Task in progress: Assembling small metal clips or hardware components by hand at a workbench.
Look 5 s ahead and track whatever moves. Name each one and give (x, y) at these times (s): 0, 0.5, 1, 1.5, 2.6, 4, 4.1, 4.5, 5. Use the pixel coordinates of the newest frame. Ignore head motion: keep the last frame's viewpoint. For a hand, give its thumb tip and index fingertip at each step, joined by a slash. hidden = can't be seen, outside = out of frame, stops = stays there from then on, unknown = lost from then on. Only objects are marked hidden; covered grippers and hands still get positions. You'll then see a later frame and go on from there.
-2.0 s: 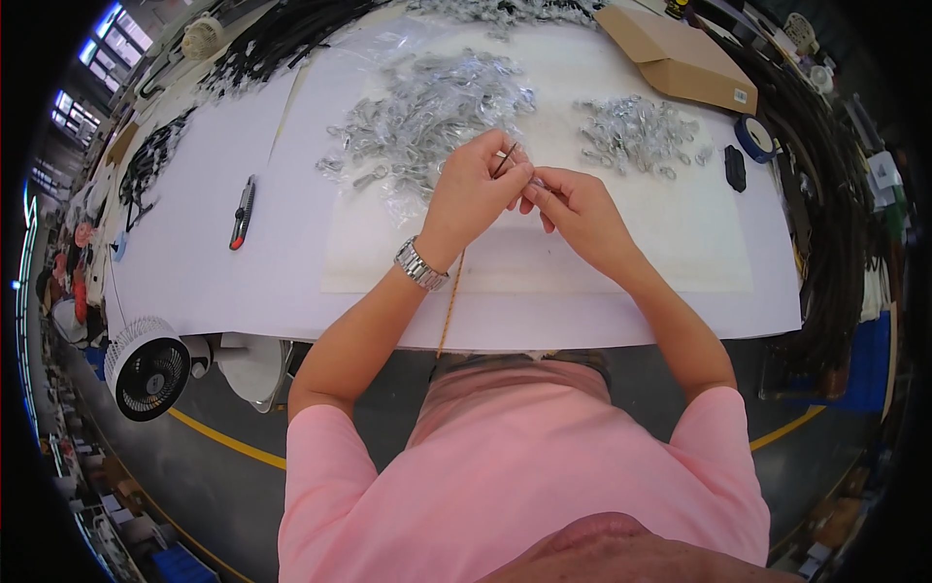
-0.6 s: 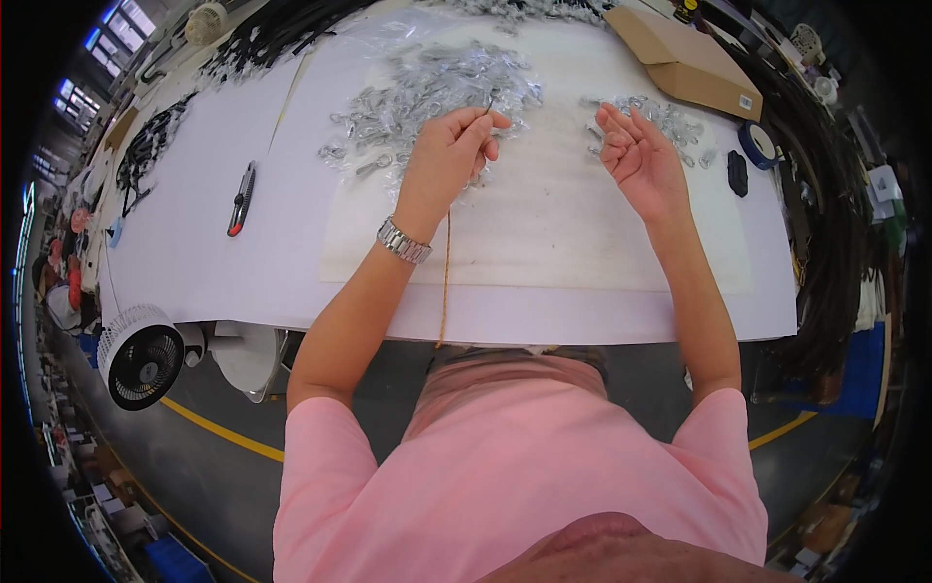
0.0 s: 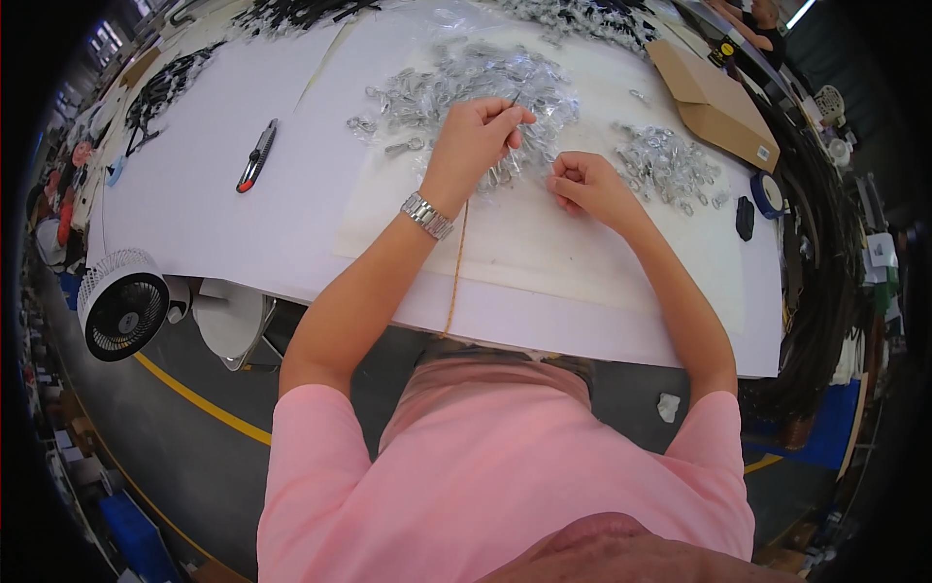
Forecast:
thin pointed tool with yellow handle and orange cord: (495, 122) (500, 166) (509, 151) (524, 159) (535, 171) (529, 170) stops
silver swivel snap hook: (546, 171) (553, 163) (549, 159) (564, 190) (579, 168) (567, 173) (566, 168) (571, 155) (581, 159)
silver swivel snap hook: hidden (560, 179) (577, 207) stops
left hand: (523, 110)/(533, 122) (544, 141)/(531, 168) (547, 143)/(530, 148) (557, 157)/(538, 171) (578, 161)/(574, 162) (570, 169)/(567, 177) (566, 158)/(565, 164) (565, 151)/(568, 154) (569, 158)/(561, 169)
right hand: (552, 182)/(560, 189) (579, 171)/(579, 172) (554, 170)/(552, 168) (566, 174)/(550, 182) (599, 142)/(575, 141) (622, 144)/(592, 145) (620, 146)/(591, 146) (617, 149)/(587, 143) (615, 153)/(589, 140)

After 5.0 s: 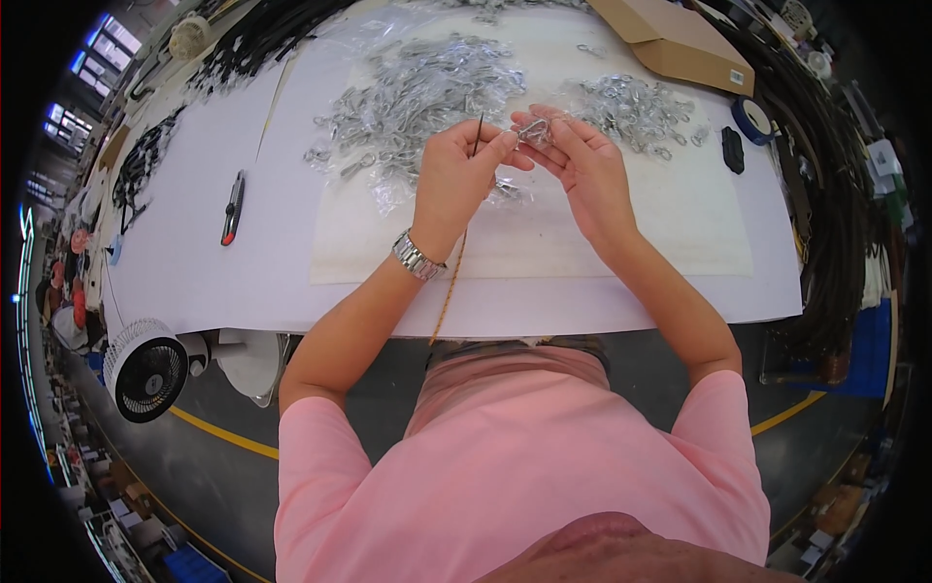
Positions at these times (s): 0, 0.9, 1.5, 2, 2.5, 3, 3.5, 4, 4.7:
thin pointed tool with yellow handle and orange cord: (473, 154) (469, 148) (460, 145) (490, 173) (489, 160) (462, 137) (480, 164) (473, 151) (498, 155)
silver swivel snap hook: (530, 133) (517, 162) (520, 140) (519, 148) (546, 127) hidden hidden hidden hidden
silver swivel snap hook: (507, 189) (507, 189) (507, 189) (507, 189) (507, 189) (493, 186) (516, 179) (511, 175) (530, 194)
left hand: (516, 135)/(512, 147) (513, 141)/(512, 151) (484, 123)/(497, 133) (516, 160)/(540, 143) (505, 148)/(521, 146) (481, 125)/(498, 130) (524, 155)/(519, 166) (515, 145)/(492, 163) (522, 149)/(511, 150)
right hand: (563, 117)/(534, 110) (523, 147)/(504, 173) (530, 155)/(520, 156) (544, 171)/(540, 157) (563, 140)/(562, 131) (524, 197)/(533, 187) (531, 160)/(523, 164) (538, 179)/(551, 184) (528, 180)/(521, 195)

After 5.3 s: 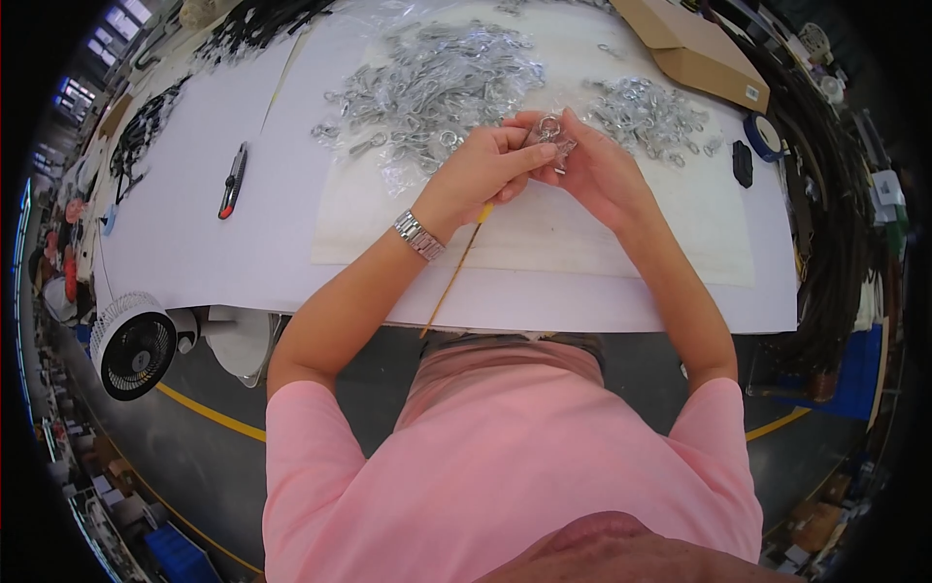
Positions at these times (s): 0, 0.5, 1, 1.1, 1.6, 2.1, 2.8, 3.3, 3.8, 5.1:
thin pointed tool with yellow handle and orange cord: (510, 169) (497, 148) (480, 137) (483, 136) (481, 137) (486, 137) (505, 154) (487, 139) (498, 150) (490, 139)
silver swivel snap hook: (553, 143) (546, 139) (535, 128) (539, 126) (541, 119) (543, 116) (558, 137) (548, 111) (557, 135) (533, 164)
left hand: (552, 146)/(554, 160) (533, 131)/(541, 143) (528, 117)/(538, 124) (530, 118)/(539, 122) (529, 115)/(524, 120) (530, 111)/(527, 118) (551, 136)/(541, 147) (538, 116)/(532, 134) (548, 138)/(537, 155) (545, 137)/(536, 149)
right hand: (566, 109)/(521, 117) (585, 114)/(556, 116) (583, 115)/(555, 118) (581, 116)/(553, 119) (586, 111)/(555, 106) (579, 115)/(565, 115) (593, 112)/(562, 108) (596, 106)/(571, 109) (596, 106)/(564, 107) (529, 162)/(523, 187)

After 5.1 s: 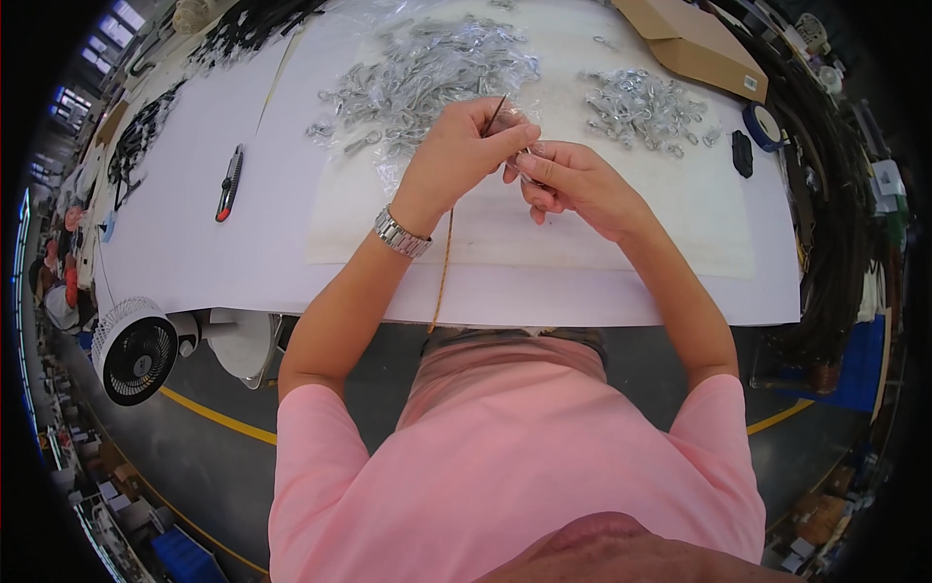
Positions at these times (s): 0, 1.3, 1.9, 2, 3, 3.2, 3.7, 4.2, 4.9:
thin pointed tool with yellow handle and orange cord: (484, 134) (501, 157) (480, 104) (485, 99) (457, 89) (465, 114) (471, 132) (464, 127) (482, 130)
silver swivel snap hook: hidden hidden hidden hidden (512, 119) (523, 120) (525, 135) (522, 143) (534, 153)
left hand: (538, 130)/(530, 143) (523, 152)/(548, 136) (492, 106)/(504, 107) (491, 102)/(504, 102) (476, 80)/(488, 87) (494, 93)/(493, 93) (514, 121)/(504, 140) (507, 121)/(502, 126) (508, 123)/(517, 117)
right hand: (523, 156)/(518, 182) (535, 149)/(532, 169) (619, 91)/(595, 95) (615, 89)/(590, 96) (522, 125)/(526, 112) (537, 122)/(533, 125) (523, 142)/(523, 138) (532, 137)/(524, 154) (539, 144)/(524, 158)

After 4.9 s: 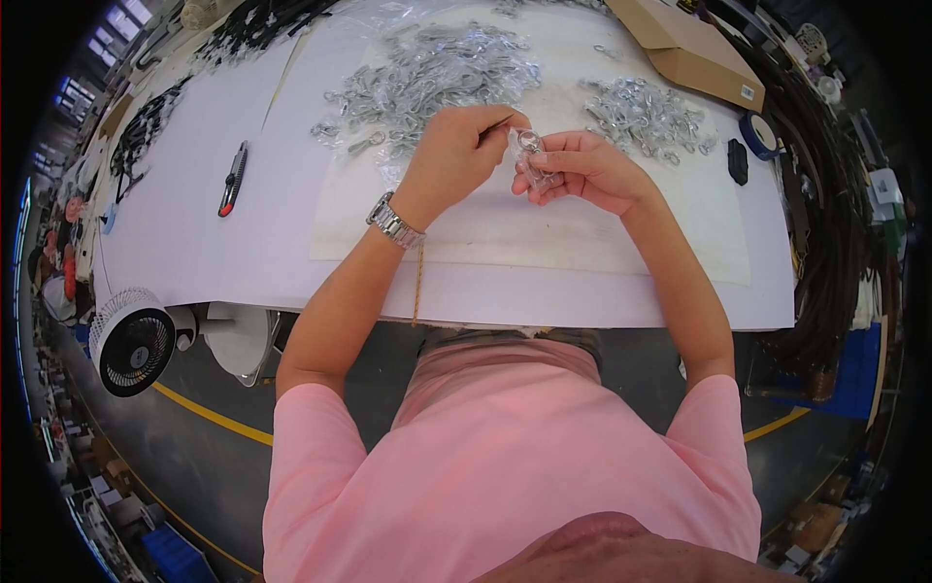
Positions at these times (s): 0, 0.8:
silver swivel snap hook: (534, 157) (548, 142)
left hand: (510, 128)/(518, 122) (534, 142)/(540, 145)
right hand: (540, 148)/(525, 162) (564, 103)/(529, 109)

